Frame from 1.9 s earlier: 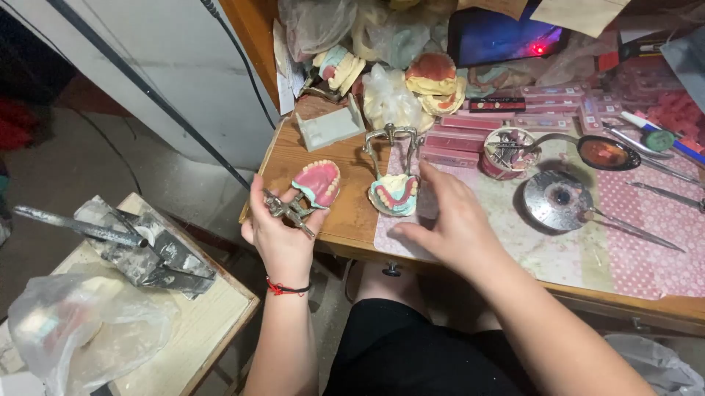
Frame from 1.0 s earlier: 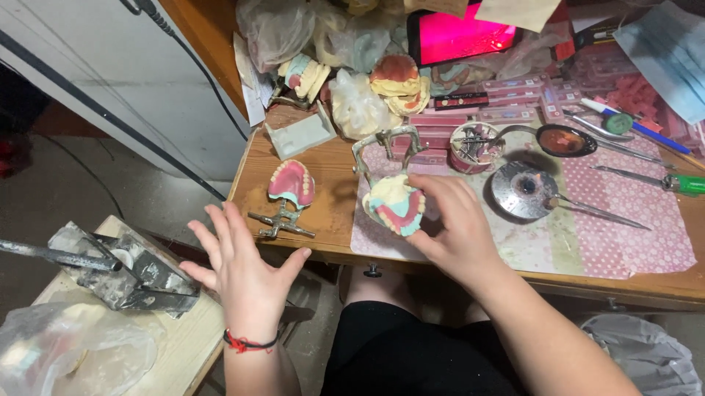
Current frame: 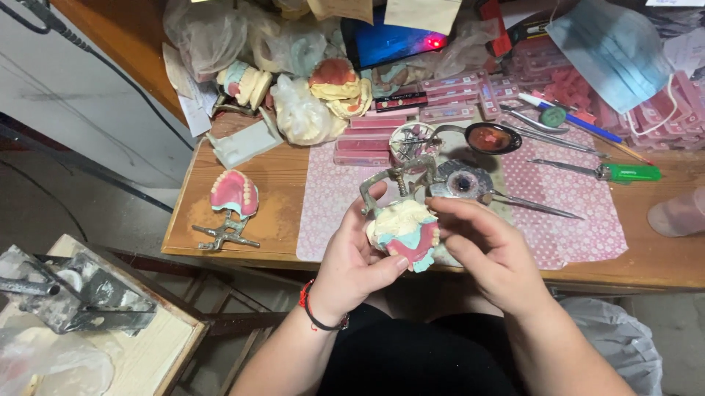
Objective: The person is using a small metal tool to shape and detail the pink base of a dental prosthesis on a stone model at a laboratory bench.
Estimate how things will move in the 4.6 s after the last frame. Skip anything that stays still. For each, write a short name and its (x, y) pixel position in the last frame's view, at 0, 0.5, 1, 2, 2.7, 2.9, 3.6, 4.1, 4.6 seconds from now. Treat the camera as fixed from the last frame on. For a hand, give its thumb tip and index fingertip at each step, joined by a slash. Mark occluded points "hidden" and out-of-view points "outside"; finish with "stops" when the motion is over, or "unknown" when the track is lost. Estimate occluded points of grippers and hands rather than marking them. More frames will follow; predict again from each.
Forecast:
lower denture model on metal articulator: (403, 223) (375, 209) (311, 181) (403, 183) (405, 188) (405, 186) (404, 189) (405, 196) (405, 196)
thin metal wax spatula: (536, 206) (530, 205) (533, 203) (539, 198) (532, 189) (557, 184) (576, 178) (487, 220) (492, 225)
left hand: (408, 263)/(383, 186) (384, 244)/(361, 191) (314, 210)/(278, 155) (403, 208)/(372, 155) (407, 218)/(378, 163) (405, 214)/(378, 162) (404, 218)/(379, 164) stops
right hand: (446, 239)/(433, 206) (545, 210)/(555, 202) (594, 224)/(566, 198) (563, 183)/(538, 192) (551, 183)/(532, 181) (576, 173)/(560, 176) (590, 165)/(569, 170) (500, 207)/(481, 212) (500, 221)/(484, 219)

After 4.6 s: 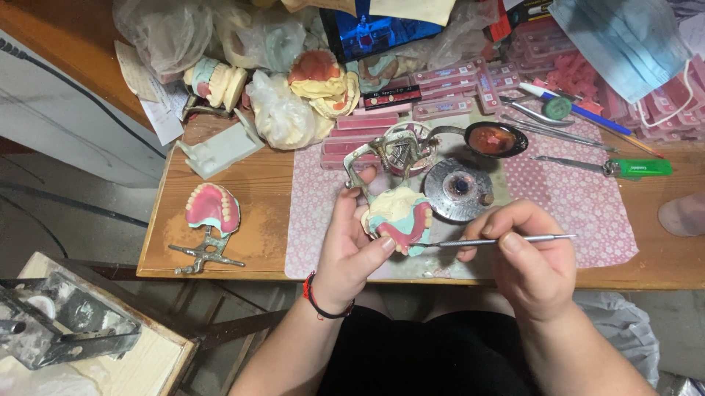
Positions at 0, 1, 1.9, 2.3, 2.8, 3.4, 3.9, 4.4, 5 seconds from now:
thin metal wax spatula: (493, 241) (576, 162) (495, 235) (501, 240) (519, 239) (577, 161) (499, 229) (504, 235) (504, 235)
right hand: (504, 241)/(486, 237) (592, 150)/(571, 155) (508, 231)/(494, 233) (511, 239)/(499, 238) (524, 240)/(509, 240) (598, 148)/(574, 153) (519, 217)/(498, 222) (517, 226)/(503, 227) (519, 227)/(502, 227)

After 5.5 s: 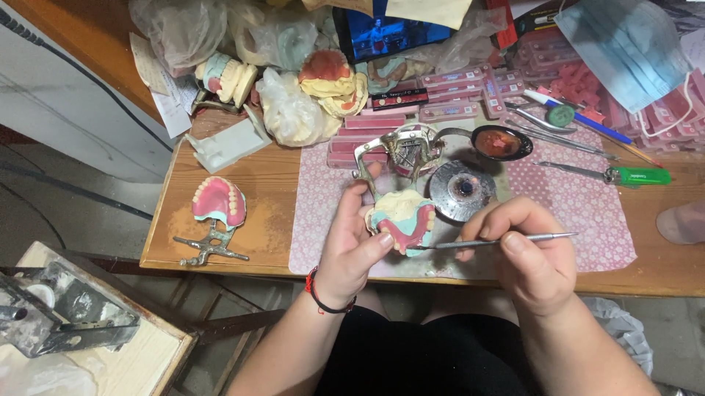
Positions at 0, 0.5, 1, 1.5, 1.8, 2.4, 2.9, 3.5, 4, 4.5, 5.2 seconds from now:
lower denture model on metal articulator: (401, 212) (401, 212) (401, 210) (401, 213) (401, 214) (407, 213) (404, 249) (415, 271) (427, 276) (424, 282) (401, 247)
thin metal wax spatula: (493, 242) (491, 252) (487, 247) (602, 174) (625, 184) (589, 221) (476, 245) (495, 262) (500, 265) (488, 268) (556, 236)
left hand: (393, 234)/(376, 171) (394, 234)/(380, 178) (394, 232)/(375, 174) (391, 236)/(375, 184) (393, 237)/(376, 182) (400, 253)/(374, 179) (394, 290)/(373, 206) (398, 304)/(362, 242) (391, 287)/(378, 293) (410, 299)/(411, 302) (404, 268)/(383, 245)
right hand: (506, 239)/(489, 237) (488, 250)/(478, 257) (484, 246)/(476, 254) (624, 162)/(605, 168) (661, 177)/(626, 171) (582, 227)/(561, 200) (412, 300)/(458, 267) (417, 315)/(479, 291) (437, 324)/(490, 291) (440, 341)/(484, 290) (549, 236)/(546, 192)

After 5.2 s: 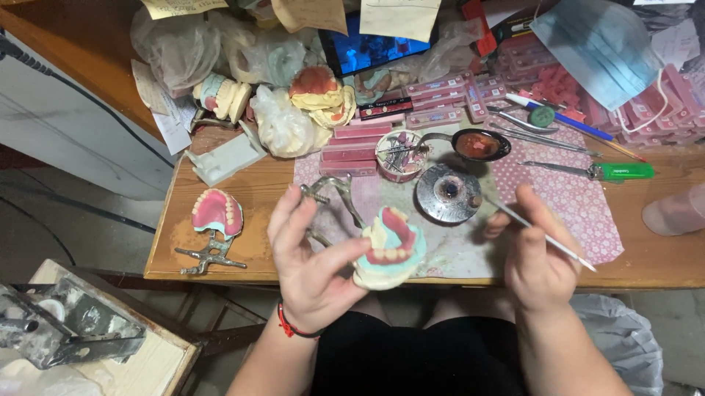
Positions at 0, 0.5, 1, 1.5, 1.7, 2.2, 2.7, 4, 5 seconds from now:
lower denture model on metal articulator: (386, 247) (407, 215) (403, 209) (402, 209) (401, 210) (399, 209) (394, 210) (396, 214) (402, 220)
thin metal wax spatula: (538, 231) (520, 203) (519, 204) (551, 165) (548, 166) (508, 210) (465, 240) (535, 188) (552, 170)
left hand: (390, 267)/(368, 245) (400, 229)/(385, 198) (400, 226)/(384, 196) (402, 226)/(386, 198) (402, 227)/(386, 198) (397, 218)/(385, 197) (391, 219)/(382, 195) (396, 227)/(378, 197) (406, 241)/(383, 199)
right hand: (529, 231)/(526, 190) (524, 202)/(519, 196) (525, 200)/(516, 196) (557, 160)/(550, 159) (553, 158)/(546, 159) (518, 209)/(506, 206) (468, 248)/(458, 235) (552, 177)/(537, 182) (565, 160)/(548, 163)

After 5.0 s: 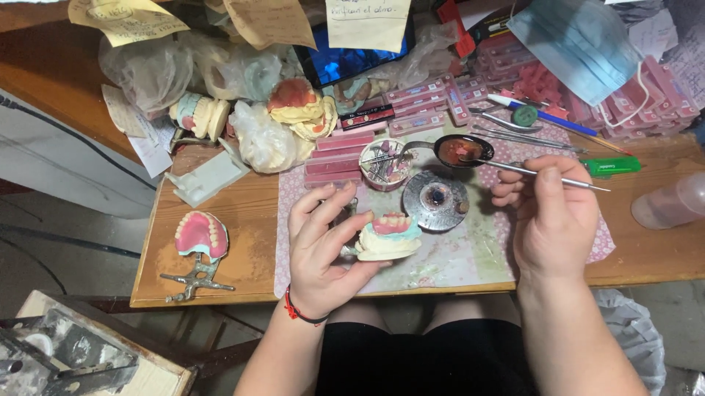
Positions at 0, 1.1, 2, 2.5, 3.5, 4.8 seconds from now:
lower denture model on metal articulator: (387, 236) (391, 249) (381, 241) (379, 236) (353, 220) (386, 245)
thin metal wax spatula: (538, 174) (487, 264) (517, 241) (497, 248) (535, 185) (534, 173)
round metal alcohol burner: (435, 201) (435, 201) (435, 201) (443, 197) (452, 188) (452, 188)
left hand: (393, 257)/(366, 216) (389, 277)/(381, 225) (382, 266)/(362, 219) (380, 262)/(358, 214) (353, 248)/(329, 203) (382, 273)/(367, 223)
right hand: (550, 164)/(533, 167) (495, 270)/(480, 260) (533, 216)/(518, 238) (503, 222)/(496, 247) (546, 176)/(521, 175) (550, 167)/(533, 168)

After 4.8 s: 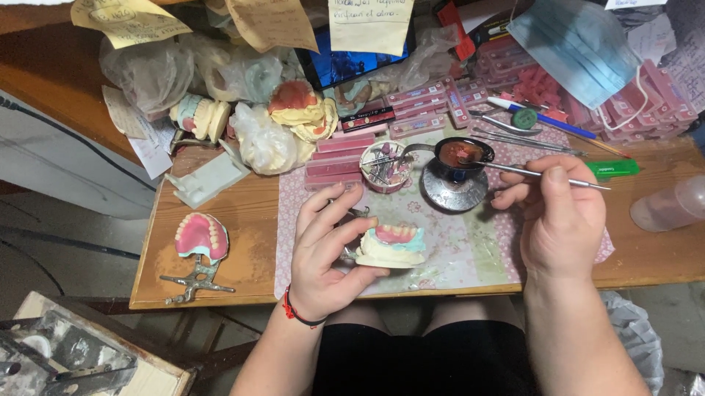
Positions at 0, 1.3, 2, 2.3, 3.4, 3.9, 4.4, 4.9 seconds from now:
lower denture model on metal articulator: (390, 245) (394, 262) (390, 261) (389, 261) (387, 266) stops
thin metal wax spatula: (536, 174) (501, 294) (500, 294) (499, 294) (525, 229) (504, 266) (508, 273) (512, 274)
left hand: (386, 273)/(371, 223) (384, 287)/(384, 232) (378, 283)/(379, 229) (378, 282)/(379, 231) (366, 278)/(379, 232) (367, 277)/(378, 233) (368, 280)/(382, 235) (368, 283)/(381, 235)
right hand: (552, 168)/(535, 169) (516, 304)/(492, 291) (513, 306)/(493, 293) (512, 306)/(492, 293) (547, 221)/(520, 225) (518, 268)/(500, 262) (517, 279)/(500, 269) (519, 280)/(502, 267)

